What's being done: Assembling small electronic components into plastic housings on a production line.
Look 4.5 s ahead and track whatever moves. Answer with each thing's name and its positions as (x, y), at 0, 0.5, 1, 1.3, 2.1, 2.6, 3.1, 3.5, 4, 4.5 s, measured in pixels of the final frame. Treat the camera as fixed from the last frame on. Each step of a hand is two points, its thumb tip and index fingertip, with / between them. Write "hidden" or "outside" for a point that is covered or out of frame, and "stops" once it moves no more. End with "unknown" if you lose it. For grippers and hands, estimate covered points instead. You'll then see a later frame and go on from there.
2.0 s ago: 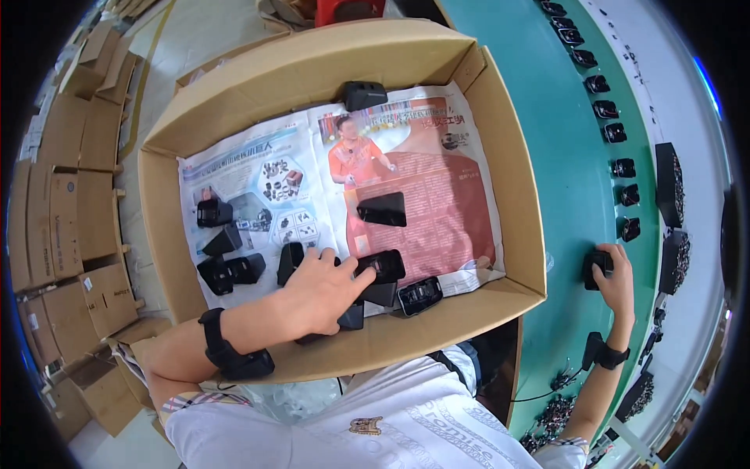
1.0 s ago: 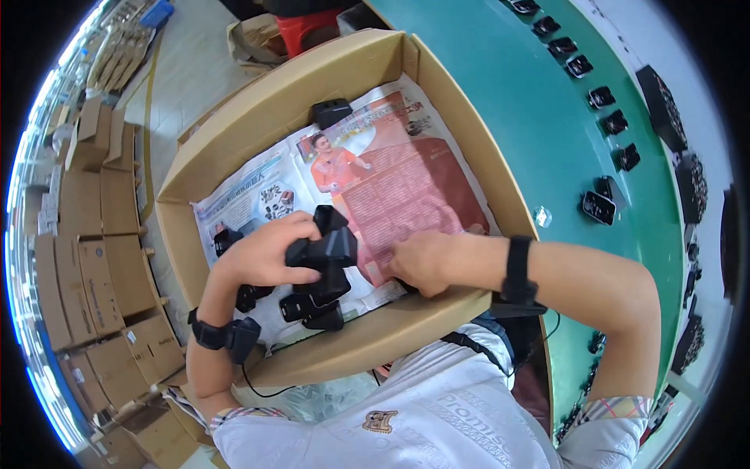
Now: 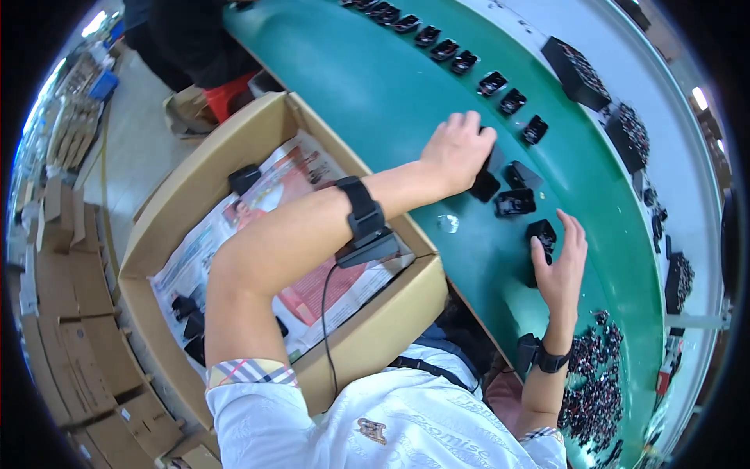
black plastic housing: hidden hidden hidden hidden hidden hidden (240, 294) (240, 294) (240, 294) (253, 304)
black plastic housing: (540, 238) (472, 209) (472, 209) (472, 209) (472, 209) (472, 209) (472, 209) (472, 209) hidden hidden
handful of black plastic housings: (485, 174) (433, 166) stops
black plastic housing: (245, 178) (245, 178) (245, 186) (230, 205) (237, 310) hidden hidden hidden hidden hidden
bunch of black plastic housings: hidden hidden (207, 342) (203, 347) (255, 355) (258, 361) (265, 367) (265, 353) (404, 228) (507, 235)
left hand: (474, 178)/(481, 145) (295, 238)/(295, 197) (223, 349)/(209, 294) (211, 355)/(197, 322) (258, 378)/(244, 341) (262, 390)/(251, 346) (261, 355)/(262, 335) (256, 336)/(275, 327) (409, 231)/(401, 191) (491, 233)/(501, 200)
right hand: (536, 241)/(557, 209) (486, 204)/(475, 178) (260, 193)/(250, 165) (244, 201)/(241, 191) (287, 332)/(253, 326) (293, 373)/(260, 338) (291, 373)/(263, 348) (280, 359)/(264, 347) (417, 257)/(394, 208) (504, 264)/(528, 227)

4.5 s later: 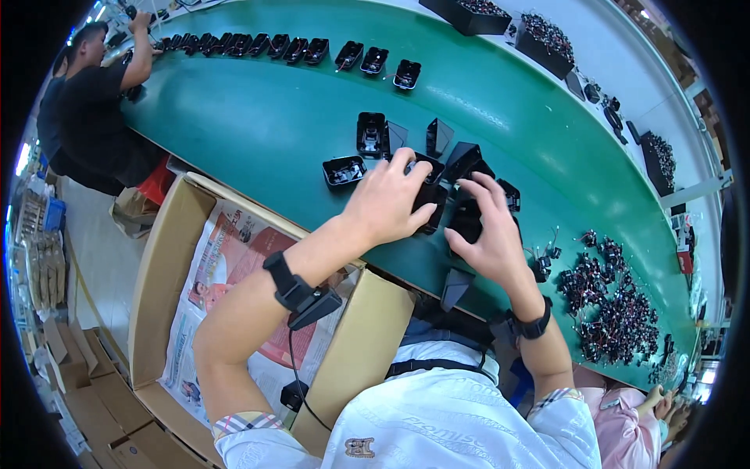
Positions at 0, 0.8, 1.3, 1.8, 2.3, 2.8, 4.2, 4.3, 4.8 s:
black plastic housing: (251, 363) (276, 370) (251, 372) (405, 220) (528, 224) (569, 301) (518, 312) (523, 303) (526, 297)
small component with red wire: hidden hidden hidden (537, 274) (578, 288) (589, 322) (544, 310) (553, 317) (511, 316)
bunch of black plastic housings: (445, 205) (429, 192) (429, 192) (429, 192) hidden hidden hidden hidden hidden
left hand: (428, 212)/(425, 174) (273, 386)/(254, 351) (265, 385)/(255, 366) (409, 262)/(413, 233) (520, 254)/(559, 204) (562, 327)/(591, 276) (536, 294)/(535, 299) (540, 282)/(541, 280) (526, 267)/(540, 271)
right hand: (455, 235)/(464, 188) (459, 278)/(452, 249) (511, 300)/(520, 276) (526, 278)/(541, 263) (570, 288)/(581, 272) (584, 329)/(594, 313) (544, 317)/(552, 310) (545, 322)/(555, 318) (513, 318)/(522, 314)

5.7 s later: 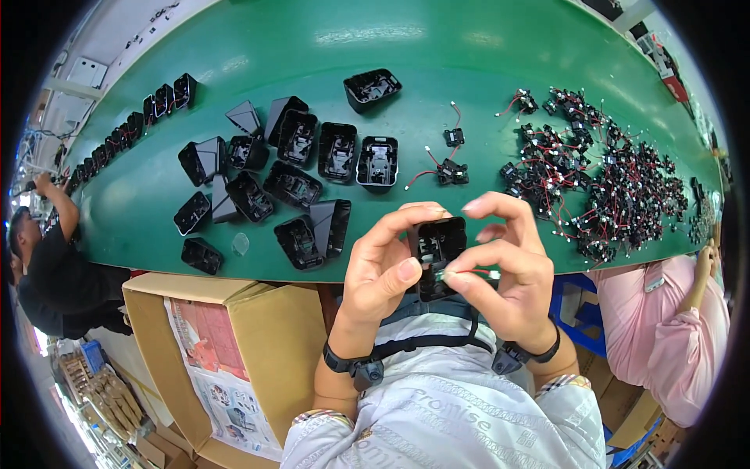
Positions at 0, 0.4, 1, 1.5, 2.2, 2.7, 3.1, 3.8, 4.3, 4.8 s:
black plastic housing: (439, 256) (437, 239) (440, 253) (430, 257) (415, 242) (403, 18) (395, 19) stops
black plastic housing: (377, 163) (377, 163) (377, 163) (377, 163) (377, 163) (377, 163) (375, 164) (406, 186) (431, 220) (444, 241)
small component with red wire: (441, 277) (434, 265) (427, 270) (422, 268) (414, 266) (403, 30) (395, 28) stops
small component with red wire: (454, 137) (454, 137) (454, 137) (454, 137) (454, 137) (454, 137) (454, 137) (502, 140) (454, 217) (499, 227)
left hand: (412, 275)/(433, 210) (413, 277)/(427, 206) (410, 269)/(423, 202) (399, 265)/(416, 207) (412, 253)/(409, 207) (345, 238)/(321, 203) (386, 202)/(367, 158) (413, 219)/(401, 205) (450, 252)/(420, 225) (457, 294)/(425, 206)
right hand: (451, 282)/(453, 268) (440, 272)/(443, 262) (440, 296)/(440, 272) (440, 295)/(439, 268) (452, 289)/(438, 262) (437, 61)/(439, 44) (450, 51)/(440, 28) (502, 148)/(502, 129) (468, 230)/(458, 205) (494, 241)/(497, 217)

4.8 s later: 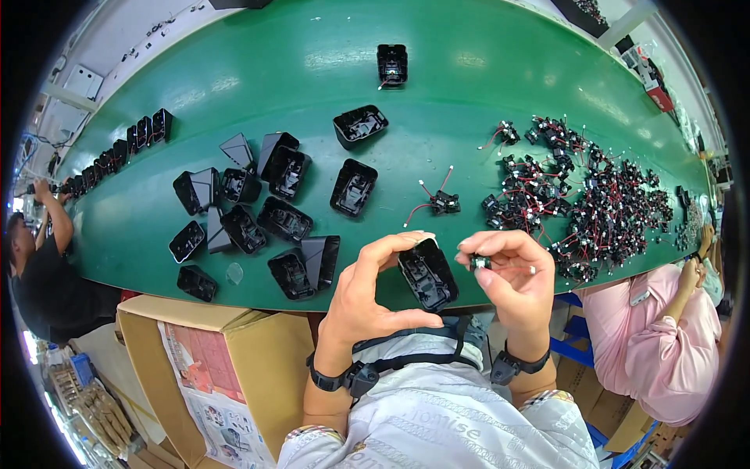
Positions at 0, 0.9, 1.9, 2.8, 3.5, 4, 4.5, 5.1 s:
black plastic housing: (428, 274) (417, 300) (447, 65) (402, 73) stops
black plastic housing: (353, 188) (353, 188) (360, 184) (388, 241) (396, 268) (372, 285) (407, 279) (390, 290)
small component with red wire: (478, 263) (425, 318) (447, 74) (405, 84) stops
small component with red wire: (446, 204) (446, 204) (446, 204) (457, 218) (440, 257) (447, 282) (433, 274) (403, 306)
left hand: (441, 322)/(409, 242) (436, 350)/(422, 261) (365, 213)/(349, 170) (399, 255)/(384, 230) (407, 288)/(394, 243) (353, 293)/(401, 226) (345, 286)/(420, 245) (367, 301)/(398, 223)
right hand: (475, 274)/(478, 251) (440, 322)/(436, 309) (440, 88)/(449, 72) (459, 230)/(458, 213) (449, 268)/(447, 247) (454, 292)/(462, 281) (429, 285)/(438, 275) (413, 309)/(421, 301)

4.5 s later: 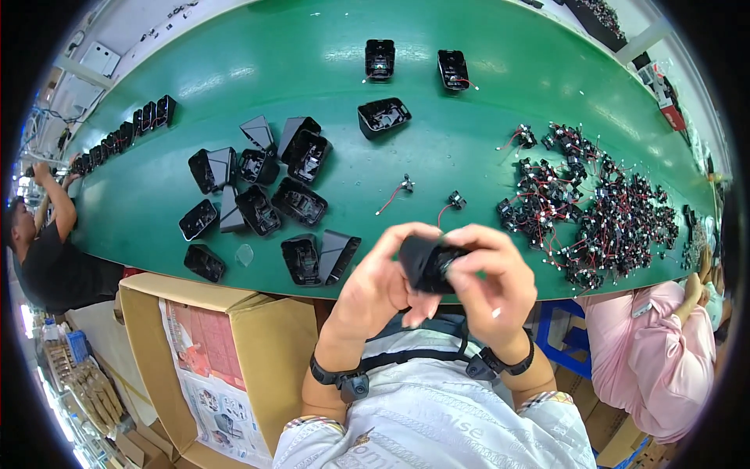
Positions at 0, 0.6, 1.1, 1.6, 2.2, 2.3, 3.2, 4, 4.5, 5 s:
black plastic housing: (429, 265) (416, 271) (416, 265) (429, 273) (475, 68) (474, 68) (430, 61) stops
black plastic housing: (383, 117) (383, 117) (383, 117) (383, 117) (383, 117) (394, 114) (423, 260) (446, 272) (444, 267) (436, 280)
small component with red wire: (451, 265) (420, 294) (410, 281) (425, 287) (472, 77) (473, 78) (428, 70) stops
small component with red wire: (456, 200) (456, 200) (456, 200) (456, 200) (456, 200) (456, 200) (475, 236) (473, 264) (463, 260) (461, 265)
left hand: (363, 271)/(437, 238) (385, 287)/(416, 215) (385, 278)/(420, 222) (407, 280)/(431, 227) (385, 147)/(370, 101) (382, 134)/(373, 94) (444, 293)/(422, 219) (460, 311)/(442, 232) (457, 309)/(439, 230) (447, 336)/(430, 236)
right hand: (444, 277)/(454, 268) (426, 300)/(436, 292) (427, 306)/(428, 283) (433, 313)/(431, 286) (475, 90)/(475, 77) (480, 93)/(478, 75) (485, 231)/(466, 224) (476, 268)/(481, 259) (474, 269)/(465, 253) (471, 275)/(467, 266)

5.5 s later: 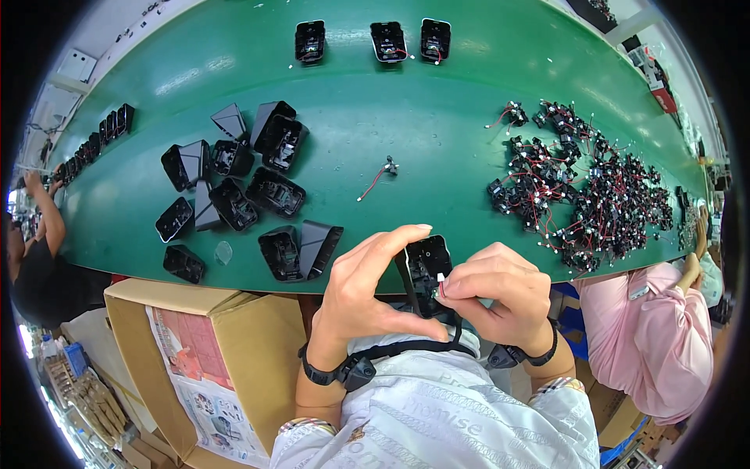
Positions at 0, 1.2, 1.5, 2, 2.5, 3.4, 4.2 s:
black plastic housing: (427, 274) (453, 52) (455, 54) (456, 42) (450, 43) (432, 39) (432, 39)
black plastic housing: (319, 246) (319, 246) (319, 246) (323, 244) (327, 243) (376, 260) (416, 265)
small component with red wire: (438, 291) (457, 61) (457, 65) (457, 54) (449, 54) (430, 49) (430, 49)
small component with red wire: (390, 168) (390, 168) (390, 168) (390, 168) (390, 168) (437, 207) (436, 271)
left hand: (448, 330)/(424, 228) (396, 228)/(367, 171) (384, 240)/(372, 206) (360, 258)/(357, 236) (334, 263)/(324, 241) (385, 253)/(367, 220) (432, 301)/(410, 220)
right hand: (439, 292)/(450, 287) (476, 82)/(474, 67) (470, 85)/(464, 65) (468, 70)/(465, 51) (457, 71)/(454, 54) (443, 216)/(443, 203) (438, 272)/(443, 265)

